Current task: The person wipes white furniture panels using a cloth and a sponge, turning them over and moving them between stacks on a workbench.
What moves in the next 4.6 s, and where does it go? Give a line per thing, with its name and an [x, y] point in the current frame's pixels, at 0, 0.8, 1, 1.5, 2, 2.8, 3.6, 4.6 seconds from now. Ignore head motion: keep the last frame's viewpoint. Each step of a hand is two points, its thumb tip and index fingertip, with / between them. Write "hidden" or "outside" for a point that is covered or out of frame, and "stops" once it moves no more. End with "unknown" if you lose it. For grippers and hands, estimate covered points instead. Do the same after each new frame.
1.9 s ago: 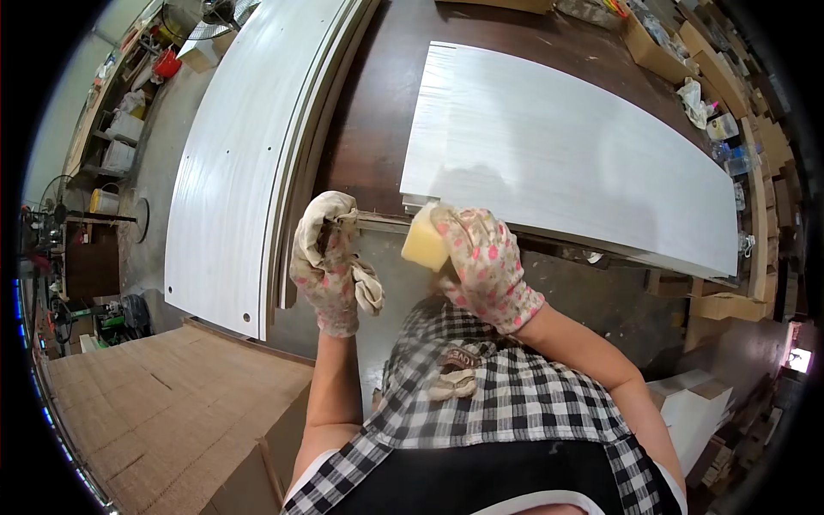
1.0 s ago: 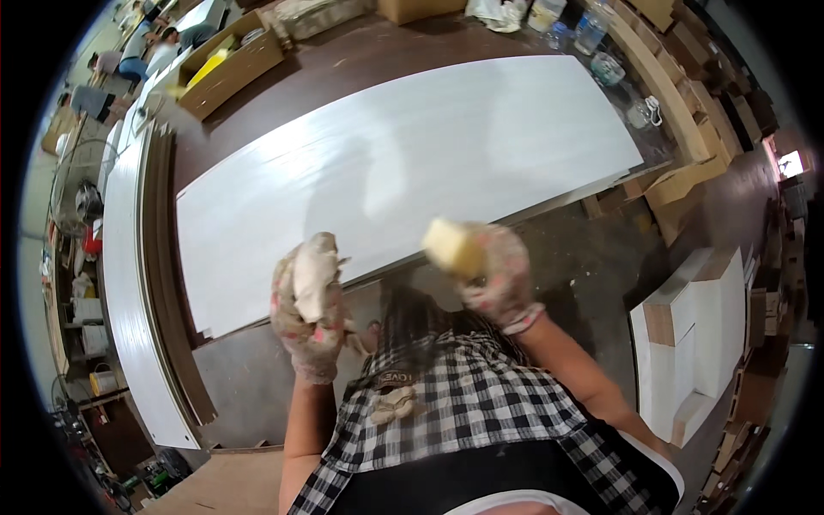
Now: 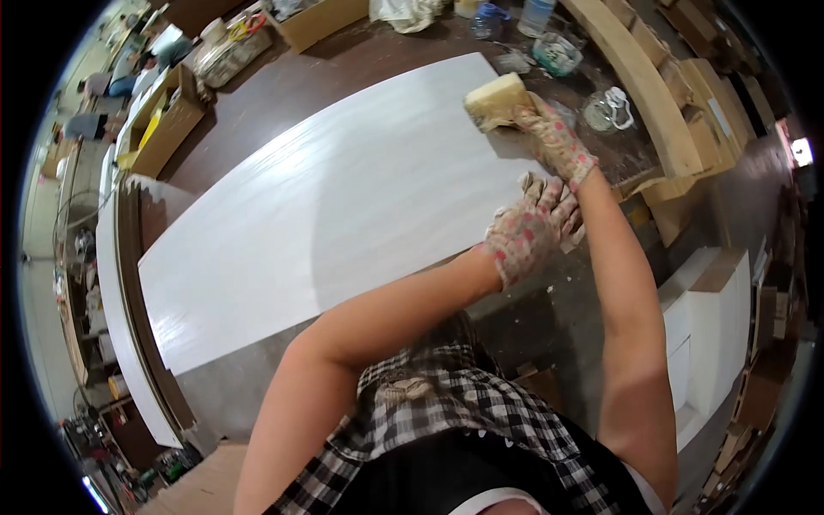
yellow sponge: [497, 100] [564, 82] [553, 80] [583, 82] [457, 45] [605, 173] [406, 442] [232, 369]
beige cloth rag: [554, 212] [206, 344] [171, 382] [187, 385] [306, 342] [321, 342] [251, 289] [142, 302]
white furniture panel: [341, 206] [326, 205] [336, 196] [341, 189] [322, 206] [355, 195] [352, 256] [289, 212]
left hand: [550, 238]/[574, 210] [223, 355]/[192, 344] [179, 385]/[161, 381] [179, 383]/[166, 368] [285, 352]/[278, 319] [311, 332]/[304, 306] [246, 293]/[247, 285] [129, 320]/[131, 310]
right hand: [512, 108]/[507, 98] [576, 107]/[570, 88] [564, 83]/[562, 80] [584, 89]/[583, 82] [465, 58]/[481, 29] [605, 189]/[624, 168] [409, 456]/[433, 450] [242, 366]/[227, 345]

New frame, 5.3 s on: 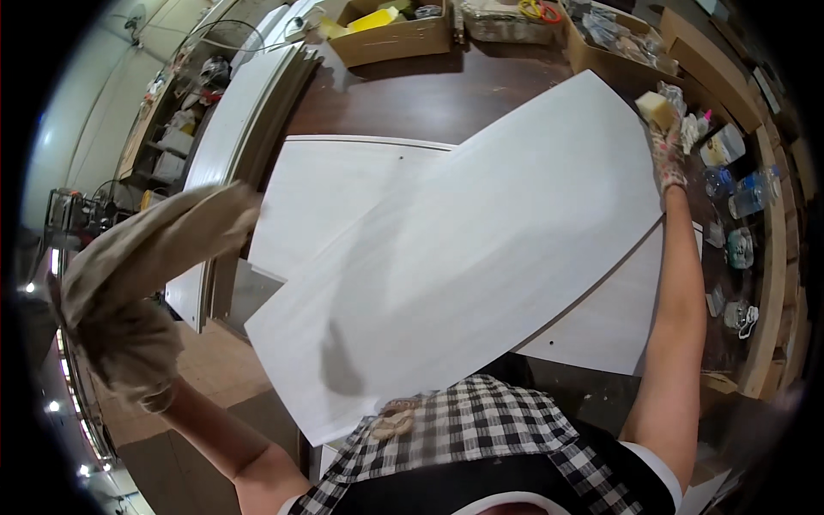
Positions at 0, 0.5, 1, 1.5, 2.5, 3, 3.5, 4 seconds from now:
yellow sponge: [657, 111] [700, 189] [706, 308] [730, 315] [343, 294] [273, 292] [268, 298] [339, 311]
beige cloth rag: [148, 257] [323, 291] [285, 193] [260, 205] [309, 322] [312, 328] [320, 325] [345, 322]
white furniture panel: [476, 257] [489, 254] [466, 250] [454, 234] [469, 216] stops
left hand: [112, 308]/[107, 309] [285, 293]/[295, 246] [288, 204]/[285, 198] [252, 197]/[252, 182] [309, 336]/[305, 315] [315, 331]/[314, 307] [316, 334]/[317, 313] [342, 331]/[345, 311]
right hand: [653, 121]/[670, 109] [692, 200]/[713, 193] [696, 315]/[717, 322] [717, 319]/[737, 325] [338, 309]/[367, 271] [284, 307]/[271, 278] [276, 313]/[262, 283] [337, 324]/[340, 300]

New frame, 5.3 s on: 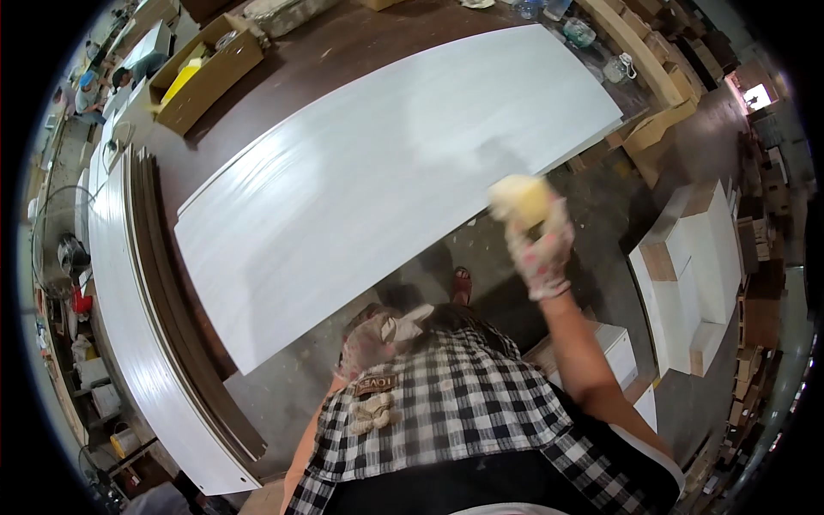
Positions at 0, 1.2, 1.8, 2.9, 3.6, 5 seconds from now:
yellow sponge: [519, 200] [642, 128] [654, 206] [417, 111] [501, 119] [439, 145]
beige cloth rag: [402, 327] [530, 131] [600, 122] [273, 330] [271, 346] [180, 414]
white furniture panel: [386, 174] [386, 174] [386, 174] [344, 186] [357, 212] [279, 160]
left hand: [408, 342]/[395, 314] [547, 153]/[525, 110] [597, 138]/[600, 121] [290, 340]/[268, 316] [296, 352]/[292, 311] [136, 415]/[127, 405]
right hand: [504, 220]/[527, 189] [644, 135]/[653, 133] [657, 210]/[660, 209] [430, 133]/[432, 104] [509, 156]/[519, 91] [471, 153]/[424, 159]

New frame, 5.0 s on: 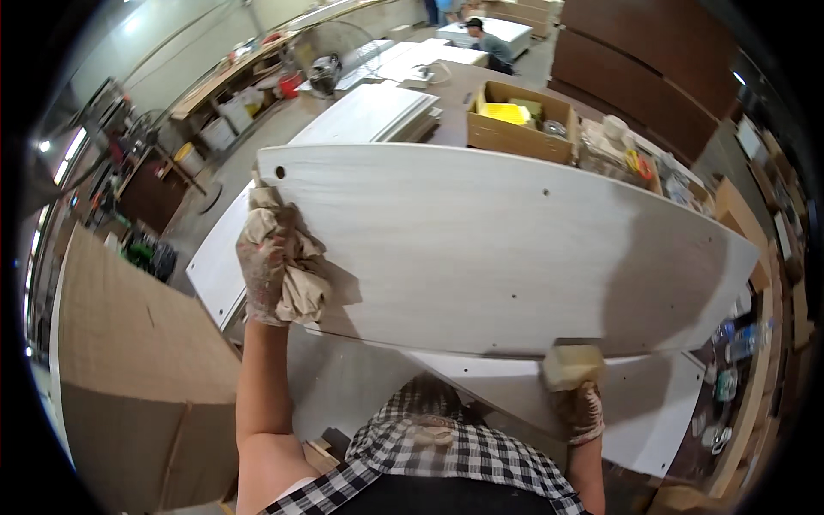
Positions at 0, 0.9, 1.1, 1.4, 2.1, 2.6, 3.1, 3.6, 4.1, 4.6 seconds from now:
yellow sponge: [573, 366] [294, 265] [280, 252] [321, 253] [514, 324] [585, 264] [449, 188] [491, 202] [522, 215] [561, 233]
beige cloth rag: [296, 268] [197, 377] [194, 360] [194, 333] [218, 261] [480, 295] [464, 314] [478, 313] [479, 308] [483, 318]
white furniture panel: [502, 251] [275, 233] [264, 233] [280, 224] [346, 156] stops
white furniture panel: [618, 399] [618, 399] [618, 399] [618, 399] [618, 399] [518, 328] [514, 344] [510, 352] [517, 356] [513, 370]
left hand: [277, 226]/[278, 213] [180, 349]/[181, 344] [184, 339]/[191, 338] [189, 312]/[187, 306] [223, 246]/[227, 236] [448, 312]/[477, 291] [454, 321]/[470, 309] [453, 330]/[469, 317] [453, 326]/[472, 312] [454, 331]/[473, 320]
right hand: [579, 390]/[558, 361] [300, 265]/[305, 253] [281, 258]/[291, 243] [331, 252]/[335, 245] [526, 337]/[521, 310] [581, 269]/[601, 251] [451, 194]/[467, 178] [479, 205]/[499, 193] [508, 219]/[528, 210] [549, 238]/[569, 233]

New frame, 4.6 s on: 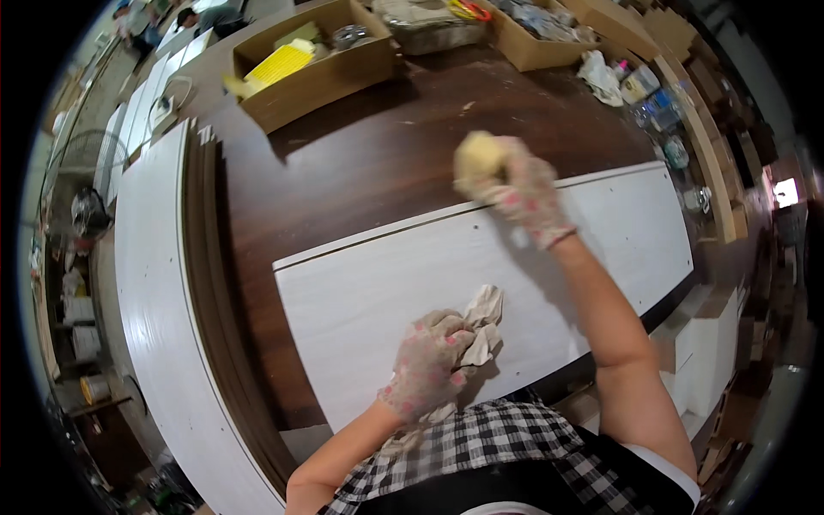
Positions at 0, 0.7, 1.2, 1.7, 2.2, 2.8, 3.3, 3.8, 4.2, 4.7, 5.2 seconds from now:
yellow sponge: [479, 162] [609, 149] [681, 179] [681, 206] [681, 203] [684, 233] [664, 224] [692, 291] [680, 312] [678, 318] [687, 285]
beige cloth rag: [480, 327] [567, 249] [618, 169] [643, 181] [395, 228] [264, 257] [328, 254] [345, 242] [392, 224] [641, 282] [640, 286]
white furniture panel: [496, 283] [500, 277] [476, 282] [476, 282] [476, 282] [476, 282] [464, 259] [475, 225] [475, 223] [489, 214] [489, 214]
left hand: [467, 364]/[475, 340] [574, 274]/[571, 250] [624, 167]/[620, 156] [645, 162]/[639, 158] [400, 185]/[400, 186] [259, 183]/[260, 176] [358, 228]/[358, 210] [381, 212]/[381, 208] [425, 174]/[420, 172] [629, 321]/[649, 299] [628, 314]/[651, 305]
right hand: [470, 179]/[488, 153] [605, 161]/[613, 141] [684, 186]/[685, 174] [685, 210]/[688, 203] [685, 204]/[687, 203] [685, 241]/[680, 226] [661, 230]/[658, 221] [699, 300]/[696, 285] [686, 322]/[683, 309] [681, 324]/[684, 318] [681, 290]/[694, 283]

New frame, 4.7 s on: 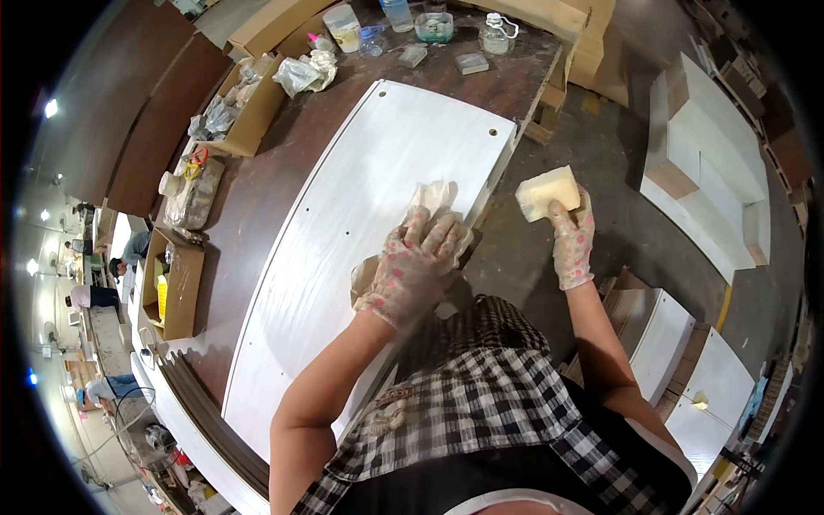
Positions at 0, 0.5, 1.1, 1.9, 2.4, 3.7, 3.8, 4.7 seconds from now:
yellow sponge: [547, 193] [517, 151] [519, 143] [454, 254] [404, 338] [319, 478] [322, 478] [368, 391]
beige cloth rag: [425, 225] [418, 236] [408, 246] [388, 282] [379, 441] [393, 482] [392, 483] [382, 469]
left hand: [453, 271]/[457, 229] [436, 270]/[461, 234] [431, 279]/[445, 244] [409, 310]/[416, 281] [385, 447]/[377, 418] [372, 472]/[370, 464] [373, 472]/[371, 464] [377, 464]/[365, 455]
right hand: [551, 201]/[563, 181] [509, 166]/[528, 137] [515, 155]/[534, 129] [459, 270]/[463, 230] [408, 350]/[409, 318] [331, 474]/[306, 470] [334, 476]/[309, 471] [378, 399]/[364, 384]

